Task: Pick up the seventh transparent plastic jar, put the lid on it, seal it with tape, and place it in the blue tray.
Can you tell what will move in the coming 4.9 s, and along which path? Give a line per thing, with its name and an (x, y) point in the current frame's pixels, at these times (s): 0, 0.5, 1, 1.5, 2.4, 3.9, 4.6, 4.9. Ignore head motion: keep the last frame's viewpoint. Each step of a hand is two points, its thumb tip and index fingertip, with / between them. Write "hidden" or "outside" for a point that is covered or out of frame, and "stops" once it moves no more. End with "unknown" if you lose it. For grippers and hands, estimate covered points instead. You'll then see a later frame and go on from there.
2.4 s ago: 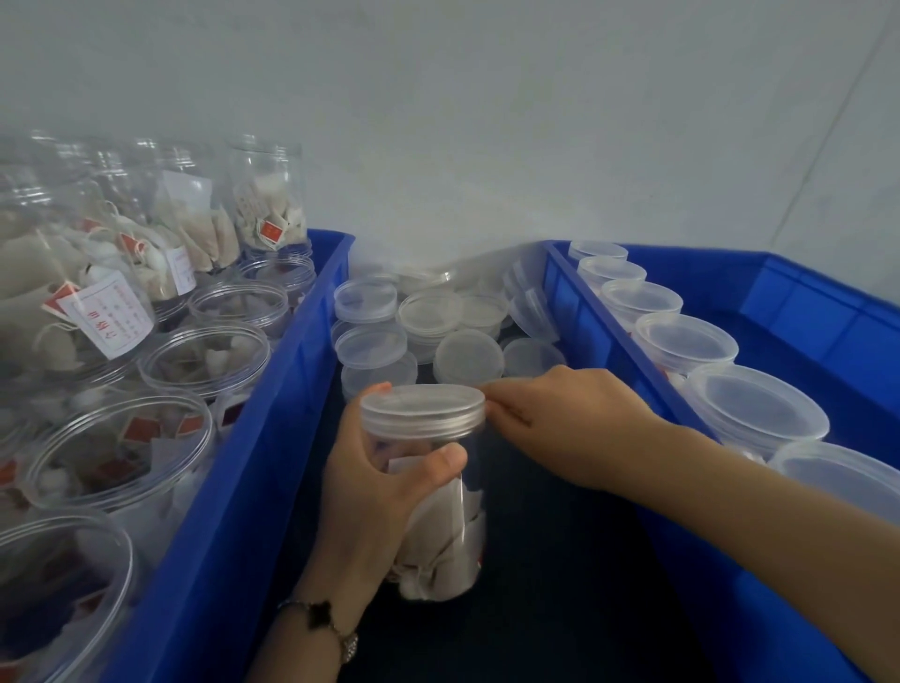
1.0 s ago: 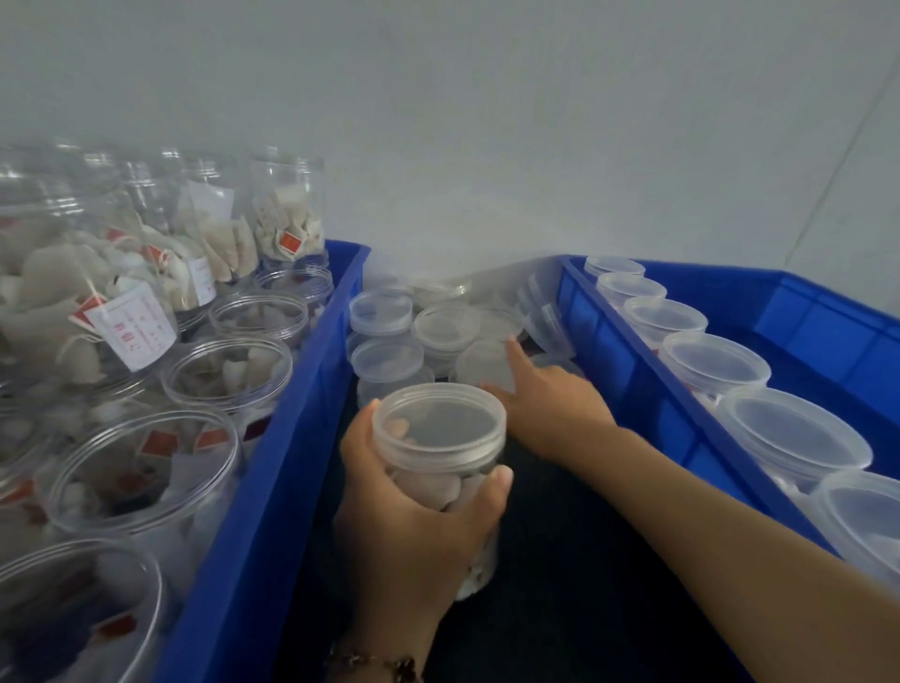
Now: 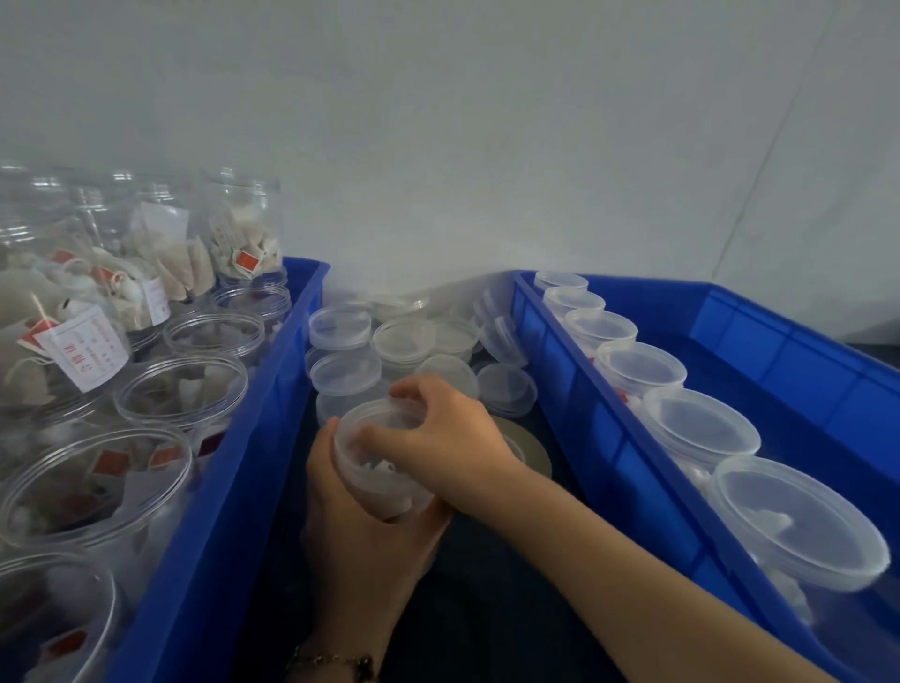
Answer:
clear lidded jar of tea bags: (390, 479) (413, 504) (374, 490) (404, 508) (399, 499) (407, 507) (404, 504) (399, 505)
left hand: (462, 503)/(343, 411) (416, 471)/(383, 418) (373, 440)/(352, 419) (381, 460)/(415, 442) (395, 455)/(383, 417) (426, 473)/(385, 414) (441, 473)/(379, 412) (420, 472)/(375, 411)
right hand: (348, 433)/(382, 384) (421, 408)/(392, 408) (482, 366)/(472, 373) (433, 400)/(422, 410) (443, 403)/(419, 410) (460, 406)/(448, 421) (495, 405)/(511, 381) (490, 402)/(516, 373)

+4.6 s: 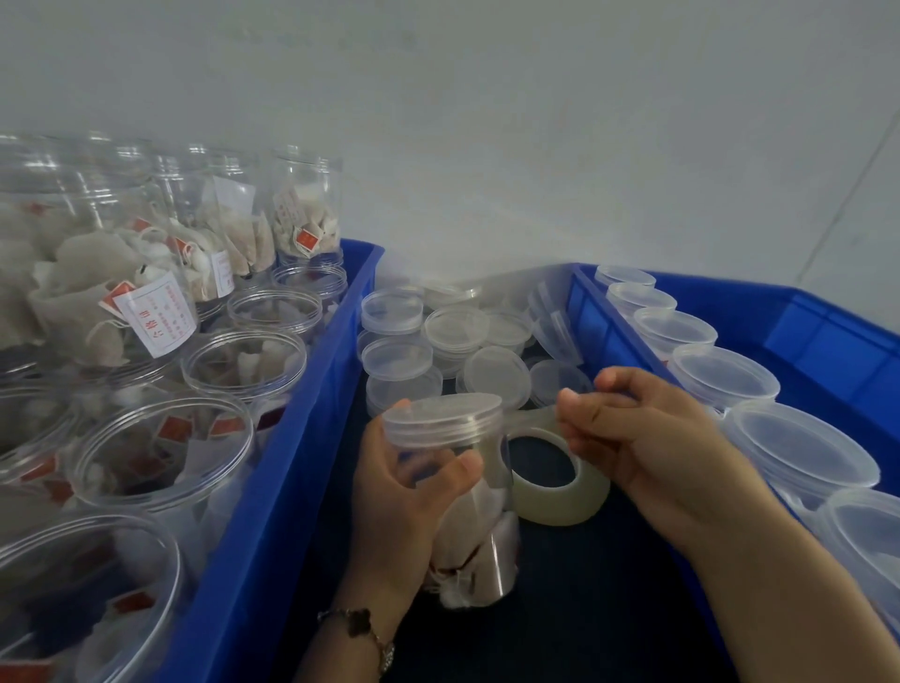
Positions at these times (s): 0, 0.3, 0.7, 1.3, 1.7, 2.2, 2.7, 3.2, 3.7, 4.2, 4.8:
clear lidded jar of tea bags: (458, 501) (453, 502) (464, 505) (463, 506) (458, 500) (481, 506) (553, 455) outside outside outside outside
left hand: (502, 473)/(435, 402) (479, 470)/(430, 400) (496, 478)/(441, 403) (489, 492)/(443, 399) (492, 470)/(432, 393) (417, 419)/(481, 426) (490, 311)/(565, 335) outside outside outside outside
right hand: (566, 405)/(580, 380) (557, 401)/(586, 372) (517, 410)/(544, 379) (500, 417)/(525, 395) (514, 396)/(473, 389) (529, 395)/(479, 405) (626, 320)/(542, 323) outside outside outside outside

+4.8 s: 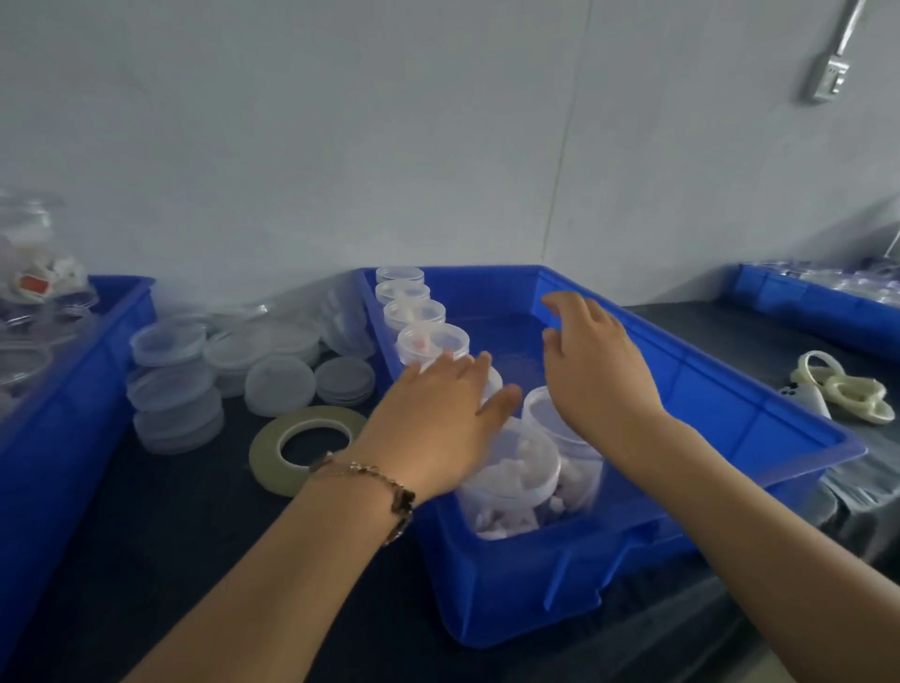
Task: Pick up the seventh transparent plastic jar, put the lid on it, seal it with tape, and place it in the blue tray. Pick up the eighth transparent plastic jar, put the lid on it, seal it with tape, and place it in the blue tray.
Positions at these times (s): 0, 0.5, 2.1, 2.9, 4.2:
clear plastic jar of tea bags: outside outside (110, 414) (189, 482) (186, 476)
translucent round plastic lid: (280, 383) (280, 383) (280, 383) (280, 383) (167, 428)
left hand: (516, 380)/(497, 343) outside (202, 440)/(78, 383) (252, 502)/(149, 465) (267, 496)/(153, 452)
right hand: (548, 328)/(545, 288) (34, 361)/(37, 305) (132, 476)/(126, 396) (280, 476)/(259, 441) (102, 487)/(93, 398)

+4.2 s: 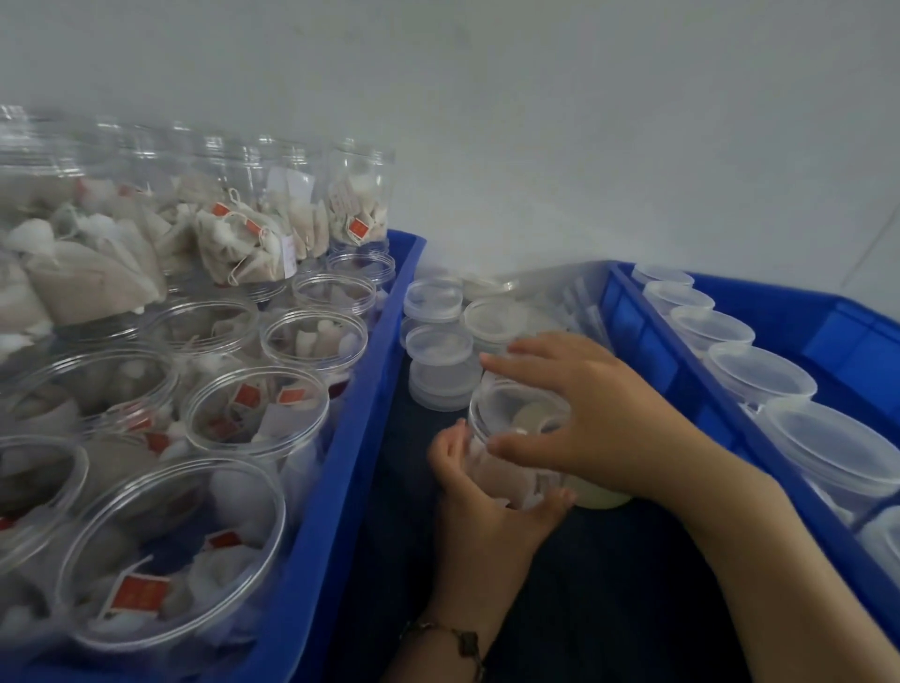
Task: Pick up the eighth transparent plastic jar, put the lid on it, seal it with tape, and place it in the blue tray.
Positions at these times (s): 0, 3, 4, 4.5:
clear plastic jar of tea bags: (512, 453) (496, 448) (481, 433) (481, 433)
translucent round plastic lid: (523, 403) (513, 405) (484, 383) (484, 383)
left hand: (582, 503)/(480, 417) (532, 492)/(484, 414) (582, 496)/(567, 427) (538, 476)/(534, 469)
right hand: (485, 451)/(461, 353) (452, 396)/(461, 348) (574, 515)/(577, 498) (560, 527)/(565, 508)

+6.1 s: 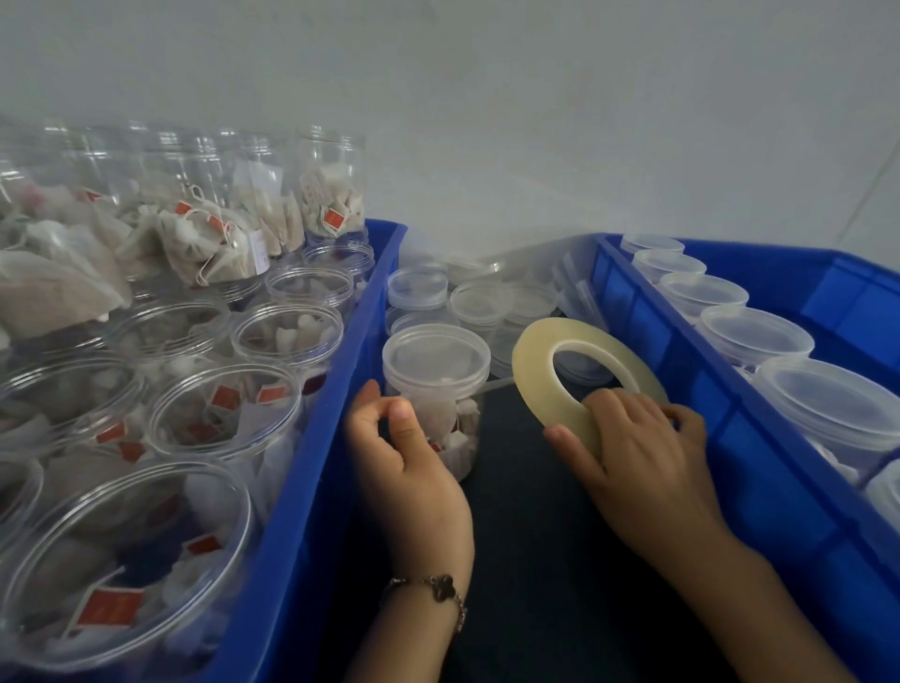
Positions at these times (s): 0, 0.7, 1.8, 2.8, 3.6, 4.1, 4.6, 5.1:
clear plastic jar of tea bags: (437, 411) (461, 427) (464, 426) (468, 442) (530, 451) (499, 463) (513, 464) (495, 478)
translucent round plastic lid: (436, 359) (463, 372) (466, 371) (469, 364) (516, 351) (501, 374) (512, 396) (477, 389)
yellowish roll of clear tape: (588, 380) (590, 404) (589, 412) (569, 377) hidden hidden (546, 369) (569, 425)
left hand: (399, 401)/(403, 394) (394, 404)/(408, 393) (408, 385)/(406, 382) (527, 443)/(422, 361) (536, 462)/(551, 400) (461, 404)/(468, 389) (548, 439)/(474, 380) (508, 424)/(482, 390)
right hand: (550, 426)/(573, 429) (564, 444)/(588, 451) (571, 450)/(586, 457) (587, 381)/(598, 398) (548, 369)/(559, 383) (526, 401)/(539, 357) (538, 407)/(551, 385) (543, 469)/(537, 370)

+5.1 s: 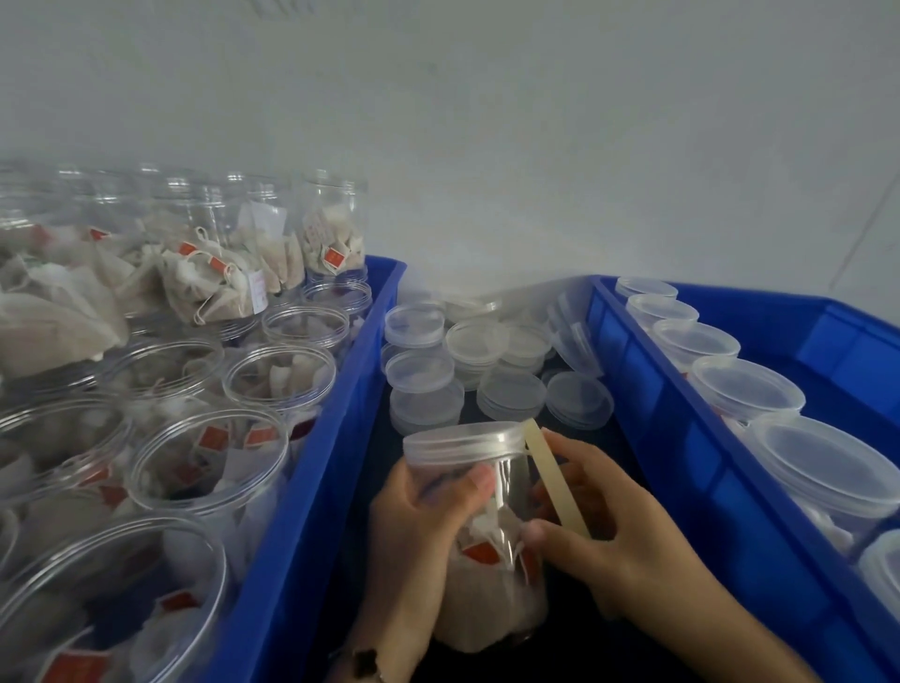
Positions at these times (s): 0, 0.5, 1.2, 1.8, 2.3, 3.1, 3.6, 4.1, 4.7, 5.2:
clear plastic jar of tea bags: (481, 538) (484, 544) (503, 573) (499, 558) (473, 531) (485, 539) (455, 509) (449, 508) (472, 524) (493, 533)
translucent round plastic lid: (465, 444) (473, 445) (499, 454) (515, 456) (481, 439) (485, 433) (451, 419) (445, 420) (477, 435) (502, 457)
yellowish roll of clear tape: (557, 486) (605, 451) (564, 449) (569, 467) (574, 481) (594, 462) (623, 450) (611, 441) hidden hidden
left hand: (494, 485)/(472, 441) (490, 486)/(483, 456) (498, 511)/(552, 506) (499, 465)/(472, 424) (498, 487)/(392, 390) (494, 502)/(491, 446) (489, 495)/(440, 403) (507, 490)/(426, 392) (535, 530)/(437, 384) (558, 522)/(496, 360)
right hand: (527, 537)/(527, 424) (588, 451)/(592, 456) (554, 446)/(560, 449) (545, 455)/(555, 469) (549, 504)/(533, 453) (579, 468)/(544, 409) (591, 474)/(549, 385) (601, 463)/(573, 367) (543, 445)/(519, 398) (537, 478)/(516, 494)

